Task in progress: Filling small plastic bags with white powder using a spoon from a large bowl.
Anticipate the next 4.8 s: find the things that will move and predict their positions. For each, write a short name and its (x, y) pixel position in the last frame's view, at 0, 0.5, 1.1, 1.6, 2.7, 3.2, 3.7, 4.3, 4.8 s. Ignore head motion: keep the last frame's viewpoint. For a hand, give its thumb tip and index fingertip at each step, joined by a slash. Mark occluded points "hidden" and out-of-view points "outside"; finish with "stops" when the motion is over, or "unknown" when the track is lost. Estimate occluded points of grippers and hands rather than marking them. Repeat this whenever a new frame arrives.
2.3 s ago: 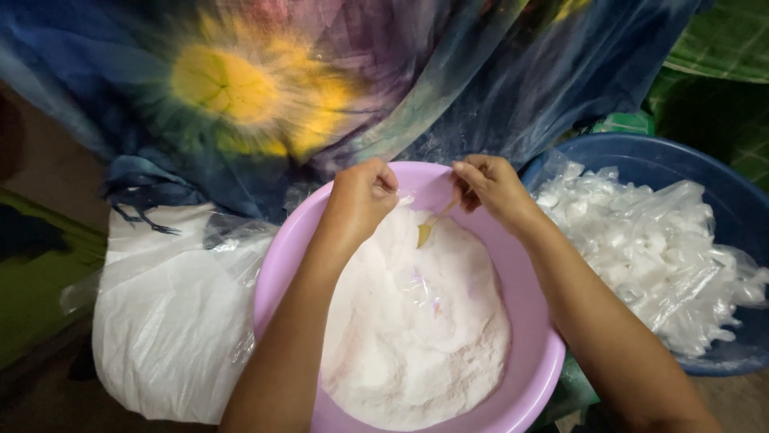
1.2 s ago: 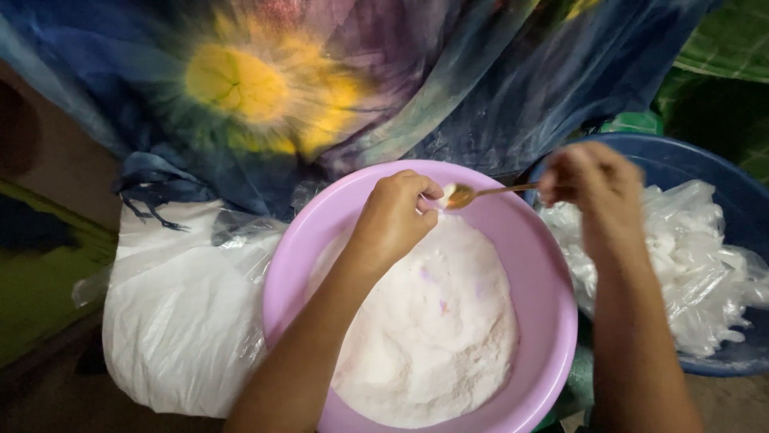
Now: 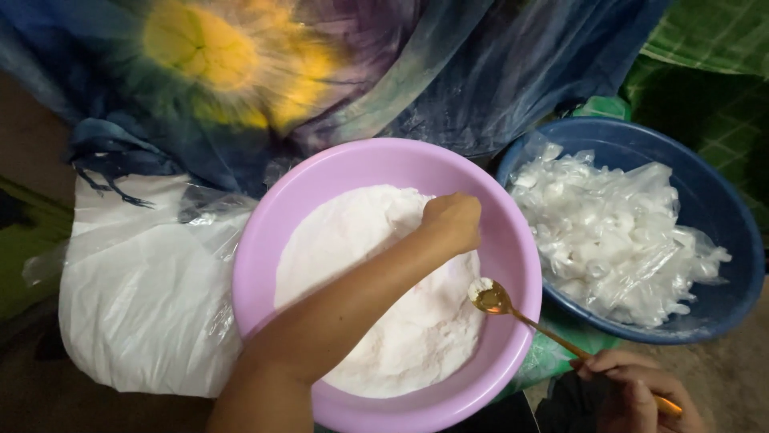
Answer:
long gold spoon: (553, 337) (530, 290) (492, 244) (489, 286) (539, 243) (507, 221) (474, 225) stops
small clear plastic bag: (463, 253) (441, 239) (435, 247) (433, 231) (446, 236) (439, 228) (413, 198) (418, 156) (435, 162)
left hand: (470, 232)/(467, 233) (426, 209)/(431, 207) (423, 209)/(431, 186) (412, 203)/(420, 180) (428, 218)/(441, 187) (423, 208)/(434, 171) (410, 165)/(406, 136) (439, 196)/(443, 169) (432, 206)/(429, 230)
right hand: (637, 377)/(610, 375) (656, 347)/(629, 346) (542, 276)/(530, 279) (507, 258)/(502, 251) (658, 230)/(637, 234) (557, 231)/(552, 220) (507, 196)/(509, 190) (415, 121)/(423, 125) (445, 104)/(448, 109)

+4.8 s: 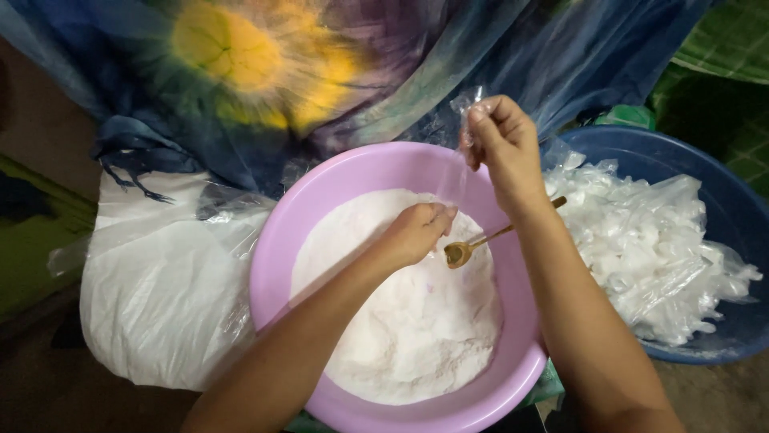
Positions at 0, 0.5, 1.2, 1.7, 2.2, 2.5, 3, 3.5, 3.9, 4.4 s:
small clear plastic bag: (458, 168) (433, 159) (453, 168) (399, 148) (429, 186) (427, 185) (432, 175) (411, 159) (415, 162) (425, 172)
left hand: (453, 213)/(448, 237) (436, 193)/(443, 214) (429, 194)/(426, 214) (375, 131)/(366, 140) (445, 197)/(437, 193) (433, 188)/(428, 181) (437, 180)/(435, 167) (401, 172)/(416, 160) (402, 173)/(407, 167) (420, 169)/(426, 170)
right hand: (472, 110)/(474, 116) (438, 136)/(448, 101) (488, 106)/(478, 115) (452, 131)/(444, 146) (432, 150)/(429, 159) (435, 151)/(434, 147) (452, 136)/(455, 136) (396, 198)/(404, 195) (405, 194)/(414, 188) (434, 172)/(433, 171)

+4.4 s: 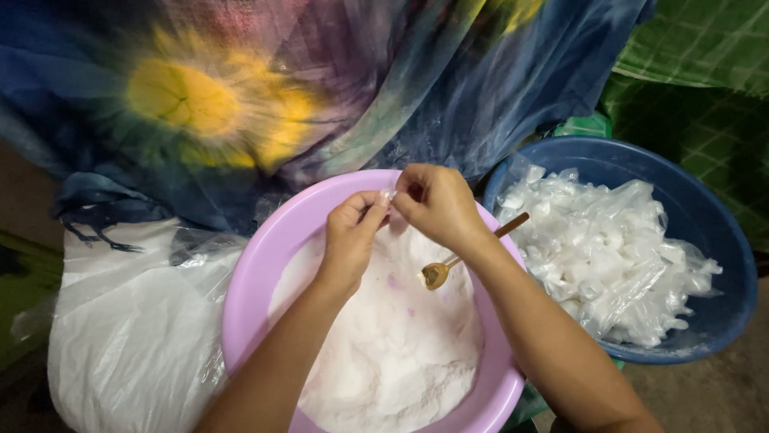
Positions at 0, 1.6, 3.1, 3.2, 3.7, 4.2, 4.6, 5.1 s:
long gold spoon: (460, 257) (460, 257) (438, 277) (434, 265) (430, 271) (439, 269) stops
small clear plastic bag: (390, 200) (668, 244) hidden hidden hidden hidden hidden hidden
small clear plastic bag: hidden hidden (142, 240) (132, 207) (439, 225) (393, 208) (401, 196) (403, 195)
left hand: (385, 197)/(391, 197) (417, 273)/(404, 240) (134, 239)/(133, 241) (124, 213)/(111, 217) (423, 211)/(423, 204) (390, 211)/(383, 208) (386, 193)/(387, 187) (370, 187)/(377, 189)
right hand: (399, 198)/(398, 198) (678, 228)/(680, 231) (471, 260)/(469, 276) (481, 250)/(476, 267) (444, 266)/(441, 262) (402, 209)/(396, 198) (416, 182)/(415, 161) (422, 178)/(423, 163)

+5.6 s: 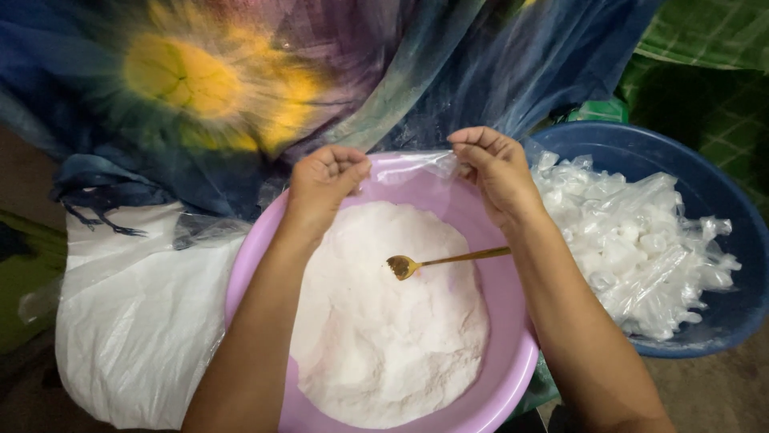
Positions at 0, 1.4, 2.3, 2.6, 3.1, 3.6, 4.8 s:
long gold spoon: (451, 259) (451, 259) (451, 259) (451, 259) (451, 259) (451, 259) (429, 255)
small clear plastic bag: (411, 166) (380, 145) (418, 185) (412, 192) (397, 203) (399, 205) (372, 185)
left hand: (367, 163)/(360, 158) (263, 129)/(232, 112) (409, 179)/(409, 186) (398, 192)/(389, 197) (388, 215)/(387, 194) (386, 206)/(385, 188) (355, 164)/(351, 163)
right hand: (454, 149)/(454, 139) (457, 159)/(462, 159) (427, 172)/(432, 182) (419, 175)/(423, 189) (394, 211)/(398, 212) (414, 187)/(417, 190) (460, 248)/(458, 247)

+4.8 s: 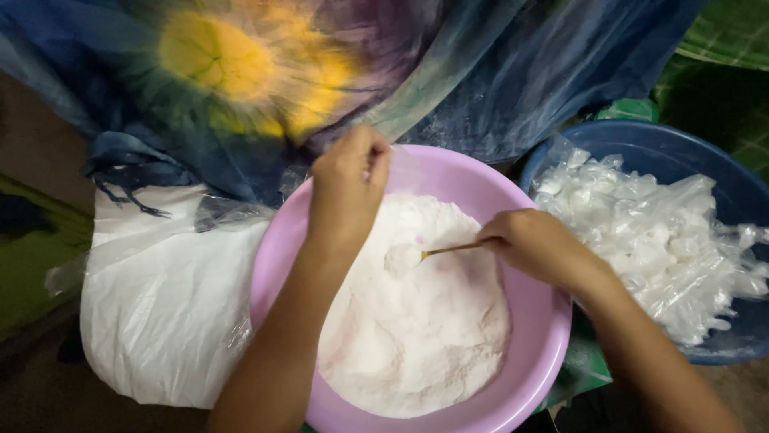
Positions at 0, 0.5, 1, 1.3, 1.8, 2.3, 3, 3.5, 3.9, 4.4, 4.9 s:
long gold spoon: (454, 248) (530, 244) (531, 264) (487, 267) (504, 252) (512, 204) (470, 235) (437, 233) (535, 189) (524, 165) (525, 179)
small clear plastic bag: (401, 174) (426, 208) (438, 222) (439, 221) (439, 222) (438, 221) (419, 195) (414, 191) (428, 207) (434, 209) (429, 205)
left hand: (385, 153)/(382, 152) (415, 184)/(414, 175) (416, 197)/(423, 188) (418, 201)/(426, 183) (419, 198)/(430, 185) (431, 203)/(431, 181) (405, 177)/(405, 152) (399, 175)/(397, 149) (411, 187)/(415, 161) (422, 190)/(418, 159) (420, 185)/(415, 155)
right hand: (483, 243)/(481, 242) (613, 246)/(587, 242) (577, 237)/(570, 239) (524, 238)/(510, 244) (566, 227)/(553, 230) (575, 189)/(556, 189) (513, 201)/(503, 203) (474, 207)/(461, 211) (618, 163)/(604, 161) (588, 145)/(570, 152) (587, 168)/(571, 168)

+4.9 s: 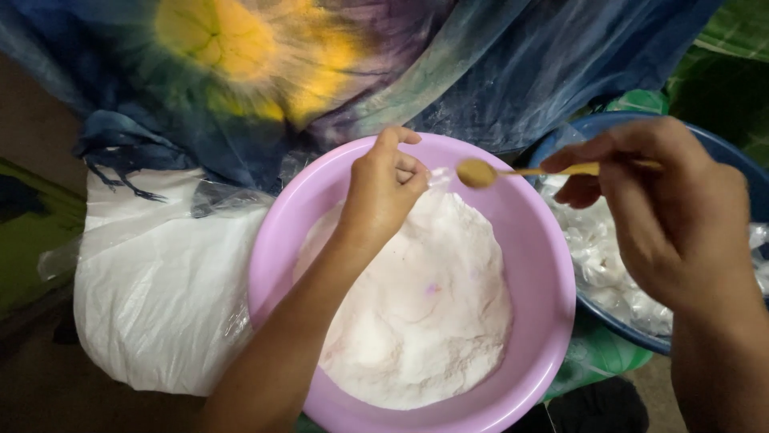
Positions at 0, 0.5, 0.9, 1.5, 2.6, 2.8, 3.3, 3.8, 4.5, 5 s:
long gold spoon: (541, 171) (496, 214) (448, 256) (567, 116) (495, 240) stops
small clear plastic bag: (433, 196) (429, 183) (431, 185) (439, 192) (463, 189) (455, 168) (491, 145) (450, 193) (451, 213) (451, 182)
left hand: (425, 175)/(420, 143) (424, 145)/(408, 118) (423, 155)/(411, 123) (430, 167)/(425, 130) (453, 172)/(449, 141) (478, 187)/(448, 127) (472, 187)/(460, 210) (416, 183)/(410, 179) (449, 221)/(446, 212) (440, 179)/(451, 171)
right hand: (603, 161)/(586, 161) (541, 186)/(524, 186) (476, 216)/(463, 221) (703, 72)/(682, 68) (467, 221)/(462, 160) (441, 178)/(449, 161) (523, 73)/(520, 57) (491, 220)/(503, 215) (464, 197)/(475, 223) (498, 162)/(484, 181)

